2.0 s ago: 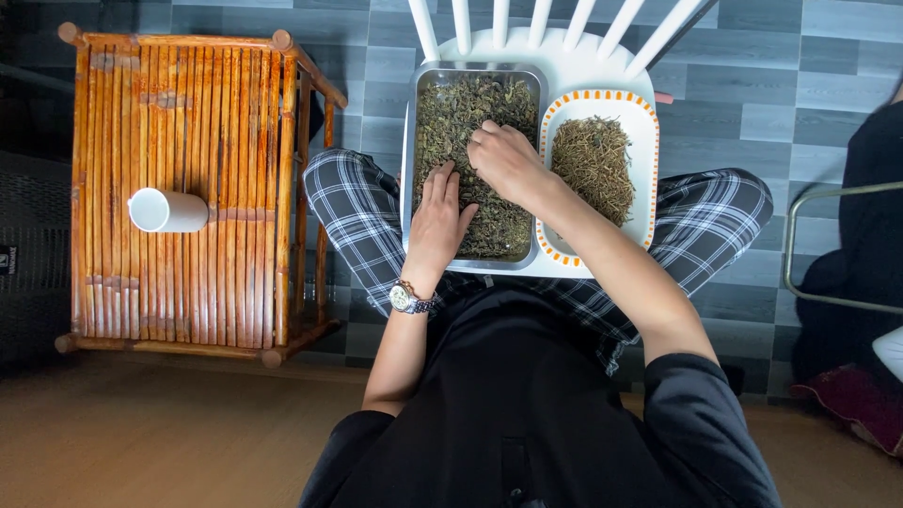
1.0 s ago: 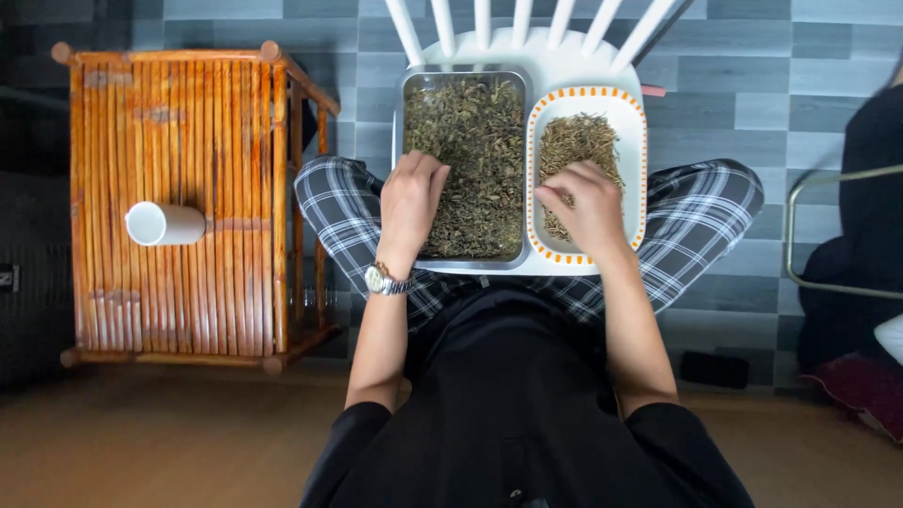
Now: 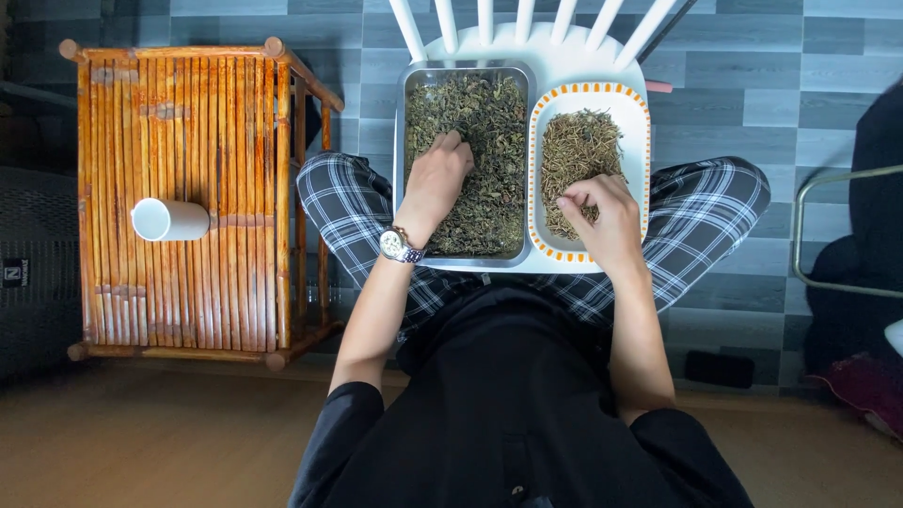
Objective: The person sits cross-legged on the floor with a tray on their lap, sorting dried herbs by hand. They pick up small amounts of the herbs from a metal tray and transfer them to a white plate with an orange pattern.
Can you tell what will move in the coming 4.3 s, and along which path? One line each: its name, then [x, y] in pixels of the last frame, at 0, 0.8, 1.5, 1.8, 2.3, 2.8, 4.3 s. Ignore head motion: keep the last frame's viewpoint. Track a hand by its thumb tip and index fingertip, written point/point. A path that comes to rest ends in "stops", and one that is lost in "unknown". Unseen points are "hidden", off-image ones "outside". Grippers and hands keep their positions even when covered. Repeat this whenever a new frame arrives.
left hand: [470, 168]/[464, 170] [478, 177]/[469, 175] [468, 178]/[469, 171] [463, 175]/[470, 167] [475, 175]/[472, 179] [478, 186]/[467, 188] [479, 198]/[473, 194]
right hand: [561, 199]/[567, 198] [554, 204]/[557, 202] [550, 205]/[554, 204] [549, 207]/[553, 204] [544, 209]/[548, 205] [523, 218]/[528, 213] [499, 195]/[499, 196]

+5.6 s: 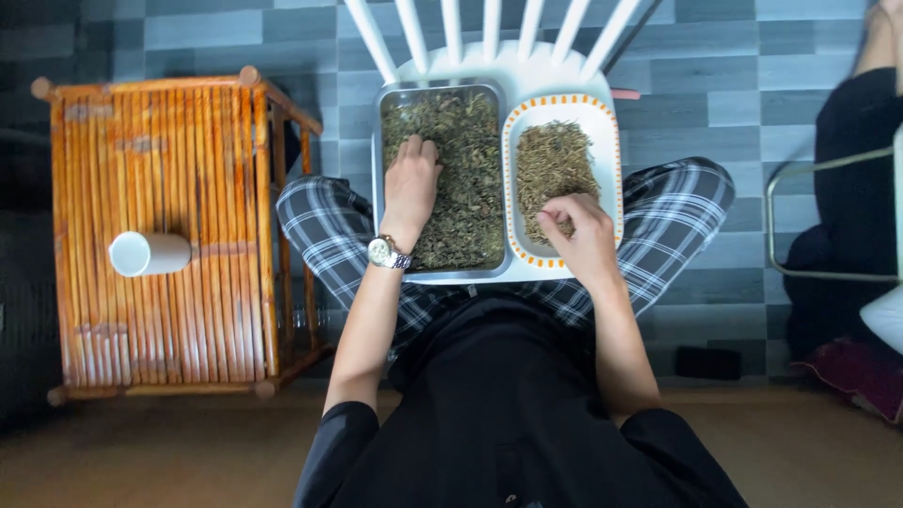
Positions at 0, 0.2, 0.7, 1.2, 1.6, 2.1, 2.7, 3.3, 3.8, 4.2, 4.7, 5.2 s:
dried herb sprig: hidden hidden hidden hidden hidden hidden [516, 203] [563, 205] [562, 184] [553, 204] hidden hidden
left hand: [440, 171]/[432, 164] [436, 170]/[433, 166] [429, 174]/[436, 174] [437, 168]/[429, 167] [439, 166]/[434, 165] [442, 172]/[440, 174] [516, 207]/[514, 207] [562, 207]/[560, 207] [563, 182]/[565, 187] [552, 204]/[554, 207] [462, 250]/[436, 208] [455, 241]/[444, 204]
right hand: [540, 213]/[544, 214] [540, 213]/[542, 214] [535, 214]/[535, 214] [530, 216]/[533, 217] [532, 216]/[534, 216] [520, 210]/[519, 206] [521, 204]/[518, 204] [566, 208]/[568, 209] [565, 187]/[565, 190] [556, 208]/[557, 210] [581, 205]/[589, 214] [503, 259]/[500, 211]

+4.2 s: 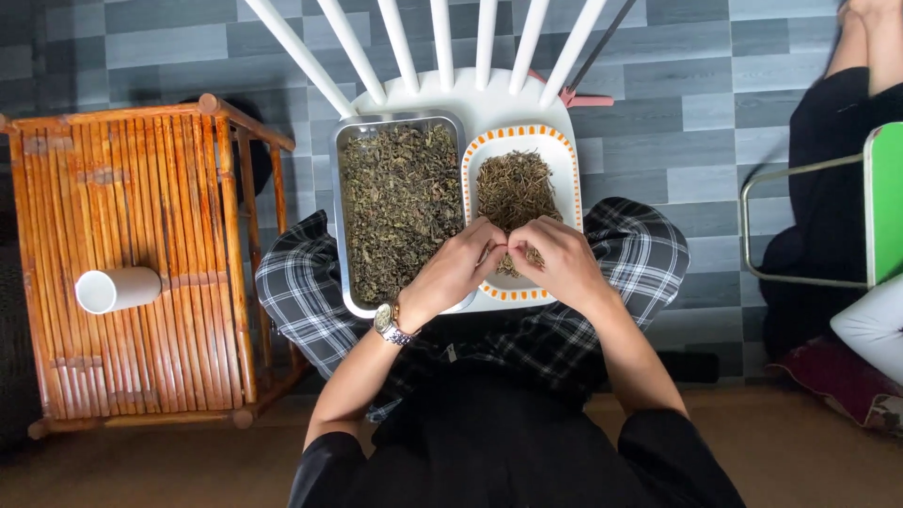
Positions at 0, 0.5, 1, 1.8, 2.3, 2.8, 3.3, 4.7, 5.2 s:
left hand: [504, 248]/[506, 250] [422, 288]/[393, 247] [417, 275]/[404, 239] [389, 198]/[390, 181] [367, 177]/[377, 168] [347, 166]/[350, 154] [354, 166]/[350, 157] [390, 266]/[386, 264] [454, 261]/[455, 255]
right hand: [512, 247]/[512, 250] [537, 242]/[545, 251] [462, 296]/[457, 249] [424, 236]/[425, 226] [391, 225]/[393, 219] [397, 206]/[394, 210] [390, 210]/[386, 209] [507, 251]/[500, 249] [508, 256]/[513, 257]

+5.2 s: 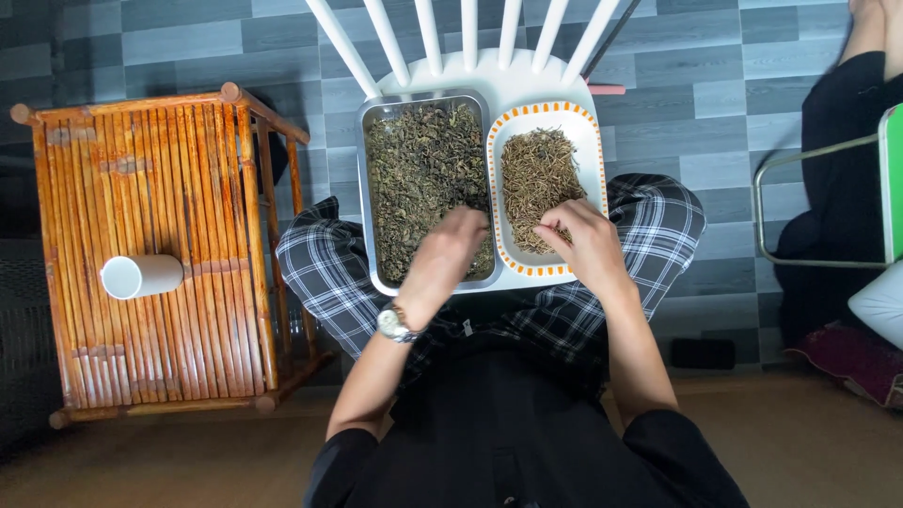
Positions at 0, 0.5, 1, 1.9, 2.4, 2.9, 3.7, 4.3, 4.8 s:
dried herb sprig: hidden hidden hidden [435, 239] [450, 233] [456, 215] hidden hidden hidden
left hand: [484, 234]/[485, 228] [448, 215]/[442, 221] [423, 244]/[421, 240] [438, 242]/[428, 247] [448, 232]/[445, 234] [454, 216]/[455, 209] [426, 252]/[419, 242] [428, 271]/[410, 226] [431, 236]/[427, 200]
right hand: [537, 228]/[543, 229] [558, 223]/[560, 223] [551, 229]/[554, 229] [502, 244]/[498, 242] [452, 237]/[453, 236] [461, 213]/[462, 213] [526, 214]/[524, 219] [540, 227]/[542, 229] [535, 228]/[539, 230]

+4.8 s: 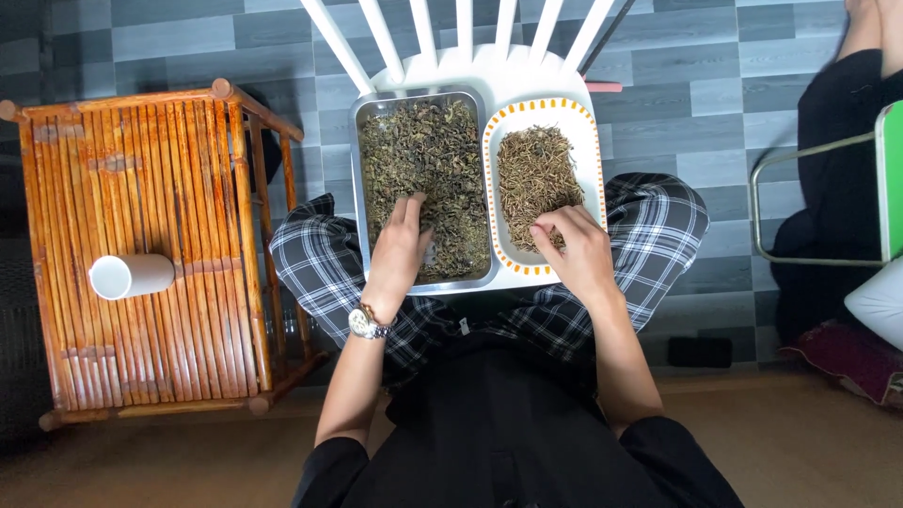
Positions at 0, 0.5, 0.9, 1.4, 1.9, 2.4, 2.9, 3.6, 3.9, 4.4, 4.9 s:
left hand: [428, 235]/[424, 198] [423, 178]/[429, 149] [434, 198]/[432, 166] [429, 171]/[433, 155] [418, 154]/[414, 156] [428, 172]/[420, 172] [417, 163]/[418, 162] [409, 153]/[415, 148] stops
right hand: [534, 226]/[537, 229] [529, 226]/[532, 226] [528, 226]/[531, 227] [495, 204]/[495, 196] [441, 182]/[446, 166] [447, 176]/[450, 167] [441, 173]/[439, 172] [428, 166]/[431, 174] [430, 166]/[432, 176] [435, 173]/[433, 173] [437, 175]/[436, 175]

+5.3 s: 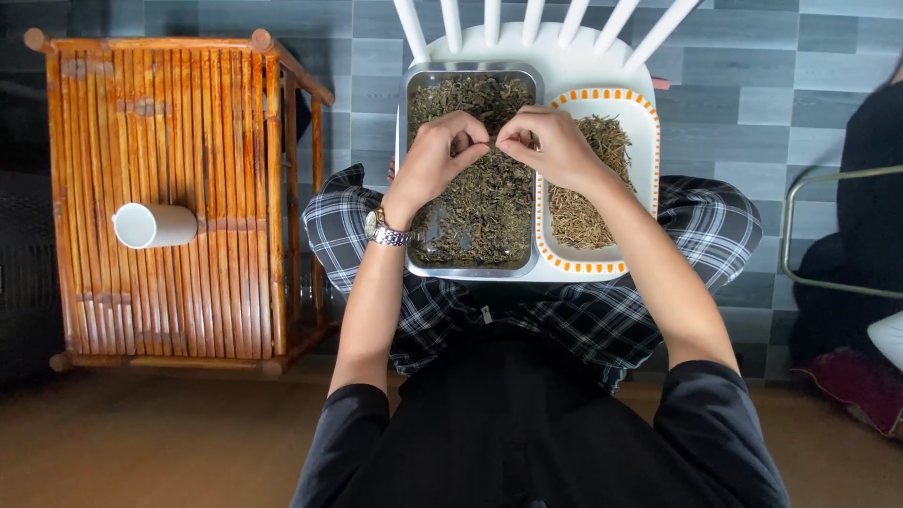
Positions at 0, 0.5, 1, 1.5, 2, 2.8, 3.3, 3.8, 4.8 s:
dried herb sprig: [492, 144] [490, 138] [479, 132] [479, 132] [478, 132] [503, 162] [521, 178] [519, 174] hidden
left hand: [489, 144]/[487, 141] [481, 139]/[486, 139] [475, 133]/[473, 133] [474, 128]/[473, 129] [474, 125]/[475, 129] [498, 170]/[506, 156] [519, 181]/[527, 181] [513, 177]/[517, 171] [508, 179]/[506, 182]
right hand: [503, 142]/[501, 143] [503, 145]/[499, 146] [496, 165]/[493, 162] [479, 153]/[487, 160] [482, 158]/[486, 157] [511, 158]/[519, 162] [519, 179]/[523, 183] [528, 172]/[540, 177] [554, 165]/[563, 158]

